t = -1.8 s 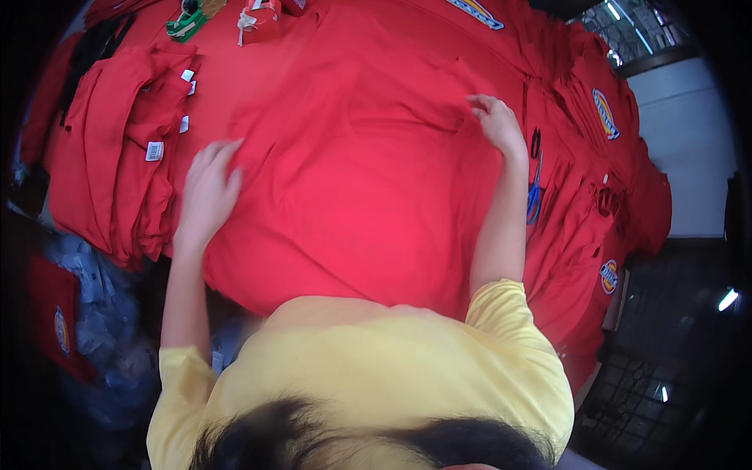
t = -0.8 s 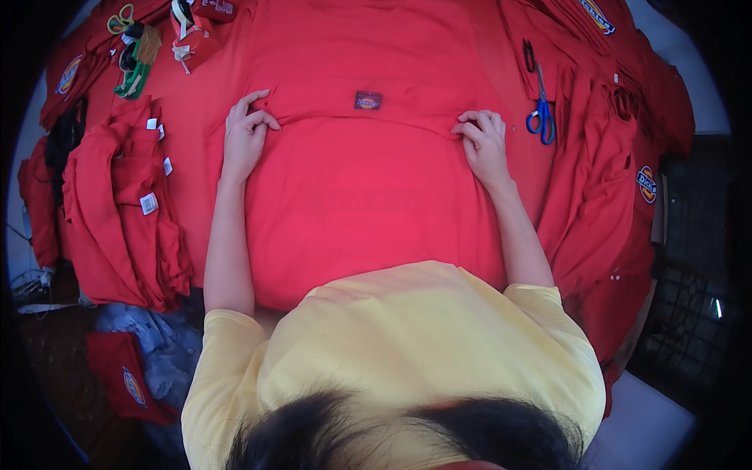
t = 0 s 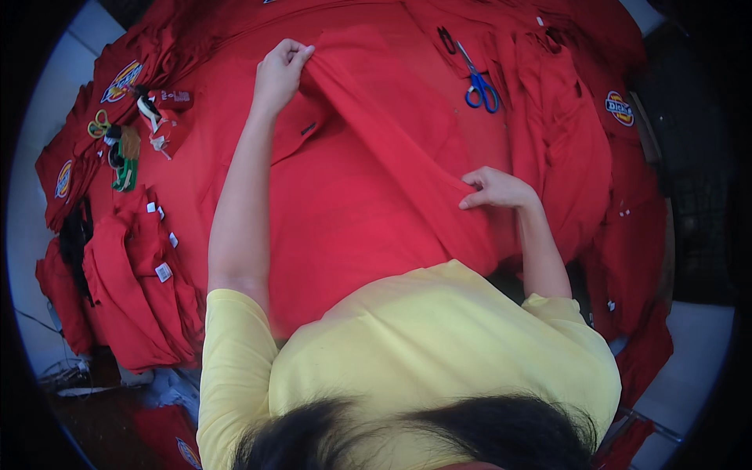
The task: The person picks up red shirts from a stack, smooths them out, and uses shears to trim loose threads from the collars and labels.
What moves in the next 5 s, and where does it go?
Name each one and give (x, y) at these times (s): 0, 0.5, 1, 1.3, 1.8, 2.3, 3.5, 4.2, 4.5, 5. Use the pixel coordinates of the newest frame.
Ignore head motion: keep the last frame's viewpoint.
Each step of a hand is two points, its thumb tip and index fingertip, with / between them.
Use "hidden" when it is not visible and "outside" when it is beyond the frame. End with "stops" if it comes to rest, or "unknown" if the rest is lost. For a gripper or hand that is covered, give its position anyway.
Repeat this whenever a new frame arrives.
red T-shirt: (370, 182) (356, 232) (347, 247) (348, 315) (331, 173) (297, 203) (294, 175) (313, 159) (307, 162) (278, 127)
left hand: (310, 48)/(304, 54) (244, 141)/(246, 128) (251, 293)/(245, 296) (142, 293)/(151, 281) (215, 237)/(193, 223) (216, 299)/(216, 284) (206, 277)/(211, 277) (211, 280)/(205, 275) (208, 281)/(202, 271) (329, 224)/(315, 214)
right hand: (462, 204)/(471, 195) (435, 272)/(424, 257) (466, 261)/(468, 253) (605, 147)/(591, 140) (457, 132)/(462, 128) (480, 175)/(472, 160) (463, 148)/(457, 142) (486, 209)/(492, 219) (410, 166)/(418, 155) outside

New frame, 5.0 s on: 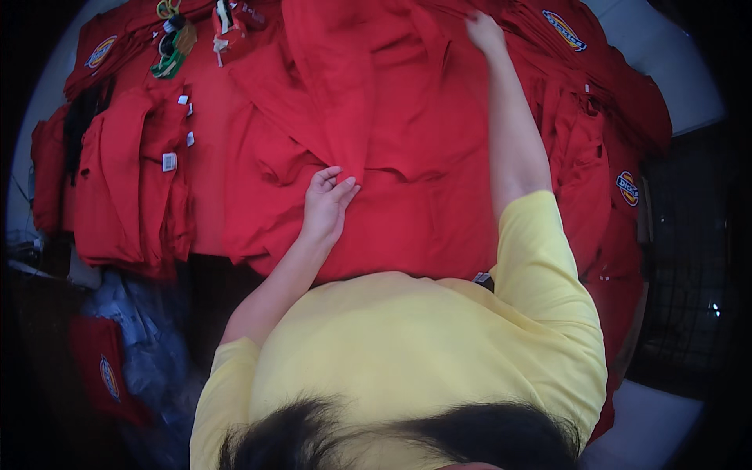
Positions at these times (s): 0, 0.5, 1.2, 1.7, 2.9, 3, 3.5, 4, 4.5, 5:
red T-shirt: (347, 76) (342, 102) (341, 96) (323, 103) (306, 77) (306, 75) (315, 68) (316, 44) (335, 136) (458, 248)
blue-handled scissors: (522, 119) (522, 120) (412, 198) (393, 215) (376, 192) (379, 194) (381, 191) (532, 120) (528, 130) (528, 130)
left hand: (358, 176)/(348, 164) (342, 155)/(335, 166) (335, 143)/(334, 140) (353, 154)/(357, 151) (358, 160)/(363, 134) (358, 162)/(363, 133) (357, 168)/(363, 134) (373, 102)/(376, 94) (345, 265)/(365, 249) (359, 121)/(353, 112)
right hand: (488, 23)/(495, 20) (521, 131)/(530, 120) (414, 217)/(417, 188) (391, 235)/(405, 201) (382, 218)/(390, 189) (384, 218)/(390, 190) (397, 202)/(391, 183) (534, 131)/(535, 132) (373, 112)/(365, 107) (605, 281)/(610, 277)

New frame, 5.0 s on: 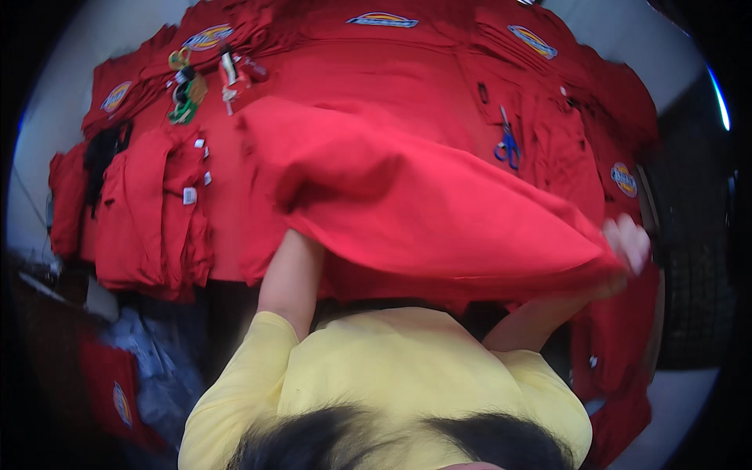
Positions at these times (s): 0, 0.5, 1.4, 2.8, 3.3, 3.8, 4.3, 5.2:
red T-shirt: (411, 206) (329, 211) (369, 353) (535, 210) (560, 194) stops
red T-shirt: (388, 94) (388, 94) (388, 94) (388, 94) (321, 169) (323, 160) (338, 188) (352, 157)
left hand: (348, 157)/(343, 151) (297, 243)/(300, 229) (313, 347)/(313, 349) (254, 180)/(238, 166) (248, 165)/(242, 162) (255, 174)/(252, 170) (279, 216)/(274, 206) (227, 150)/(229, 151)
right hand: (584, 237)/(589, 232) (374, 266)/(361, 252) (409, 368)/(404, 357) (551, 82)/(571, 81) (291, 69)/(285, 64) (365, 75)/(364, 71) (442, 157)/(439, 154) (396, 54)/(395, 46)

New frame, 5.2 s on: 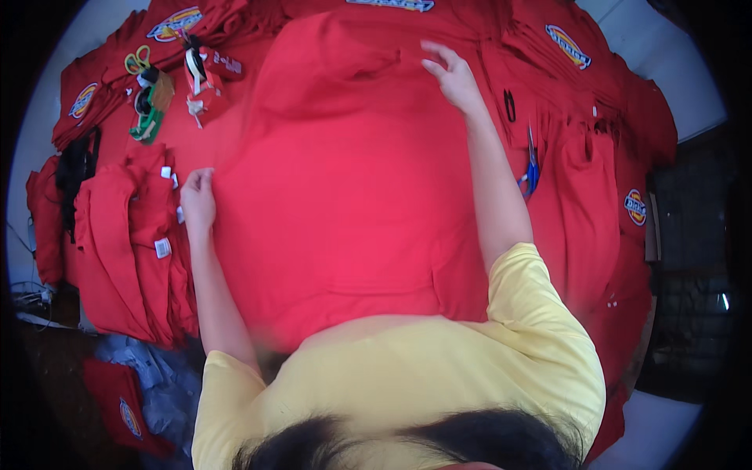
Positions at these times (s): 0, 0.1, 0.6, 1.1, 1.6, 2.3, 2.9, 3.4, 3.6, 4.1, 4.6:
red T-shirt: (358, 194) (367, 186) (378, 180) (366, 203) (386, 200) (366, 215) (367, 236) (376, 159) (367, 159) (360, 139) (361, 192)
left hand: (206, 170)/(209, 168) (233, 148)/(231, 144) (296, 66)/(291, 47) (275, 96)/(275, 84) (380, 108)/(385, 95) (239, 188)/(223, 177) (185, 150)/(207, 141) (240, 214)/(236, 185) (236, 219)/(244, 192) (226, 180)/(236, 191) (207, 293)/(214, 277)
right hand: (425, 54)/(423, 40) (440, 58)/(438, 52) (431, 64)/(427, 50) (431, 140)/(416, 138) (444, 98)/(439, 81) (483, 205)/(492, 192) (514, 169)/(503, 153) (497, 227)/(497, 209) (480, 245)/(477, 223) (517, 196)/(512, 208) (547, 286)/(540, 292)

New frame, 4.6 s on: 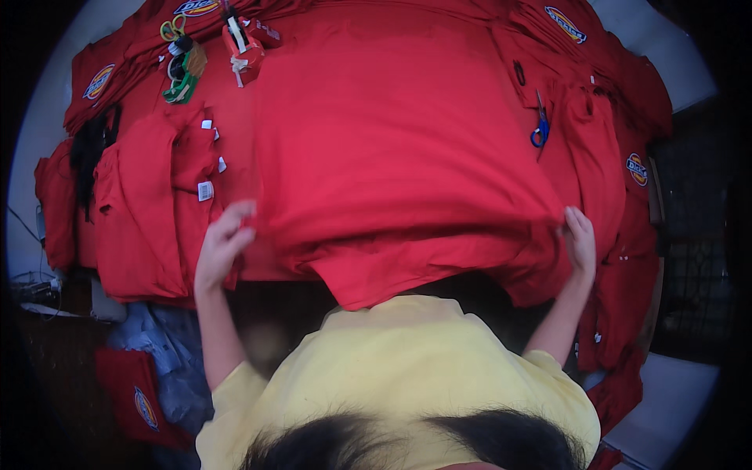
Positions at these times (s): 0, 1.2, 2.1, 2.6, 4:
red T-shirt: (394, 141) (404, 70) (328, 146) (281, 177) (319, 195)
left hand: (252, 236)/(259, 221) (93, 77)/(97, 63) (279, 178)/(264, 177) (276, 184)/(262, 174) (284, 218)/(275, 209)
right hand: (568, 212)/(562, 219) (663, 93)/(660, 88) (277, 61)/(282, 62) (252, 38)/(255, 38) (274, 142)/(274, 131)

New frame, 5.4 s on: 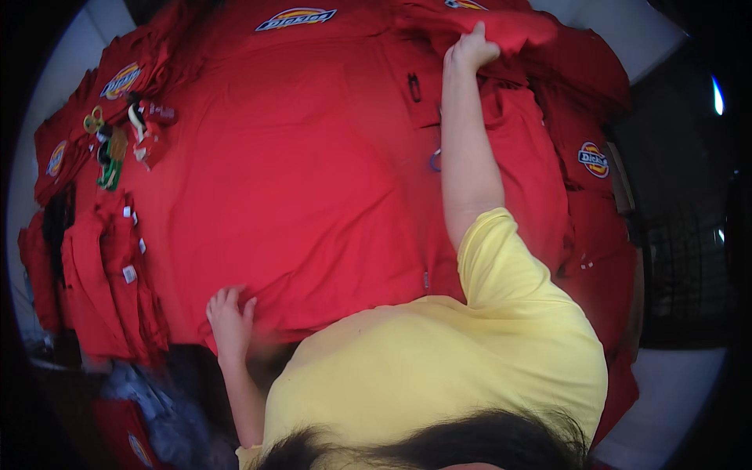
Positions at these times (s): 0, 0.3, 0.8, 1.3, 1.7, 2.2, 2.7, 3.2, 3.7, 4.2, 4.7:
red T-shirt: (493, 29) (467, 65) (449, 59) (449, 59) (449, 59) (449, 59) (449, 59) (449, 59) hidden hidden hidden
red T-shirt: (305, 206) (305, 206) (305, 206) (298, 213) (317, 213) (332, 204) (313, 226) (315, 219) (317, 203) (292, 195) (303, 193)
left hand: (251, 304)/(239, 290) (237, 332)/(215, 321) (180, 215)/(169, 208) (182, 217)/(177, 209) (251, 259)/(253, 250) (246, 93)/(244, 91) (186, 198)/(196, 186) (200, 214)/(200, 201) (223, 185)/(215, 173) (232, 197)/(229, 208) (218, 194)/(227, 195)
right hand: (480, 25)/(478, 33) (442, 84)/(442, 87) (320, 98)/(323, 85) (227, 85)/(219, 80) (350, 83)/(339, 80) (341, 66)/(349, 59) (360, 152)/(340, 147) (359, 153)/(352, 150) (361, 150)/(354, 144) (347, 144)/(342, 142) (360, 134)/(359, 131)

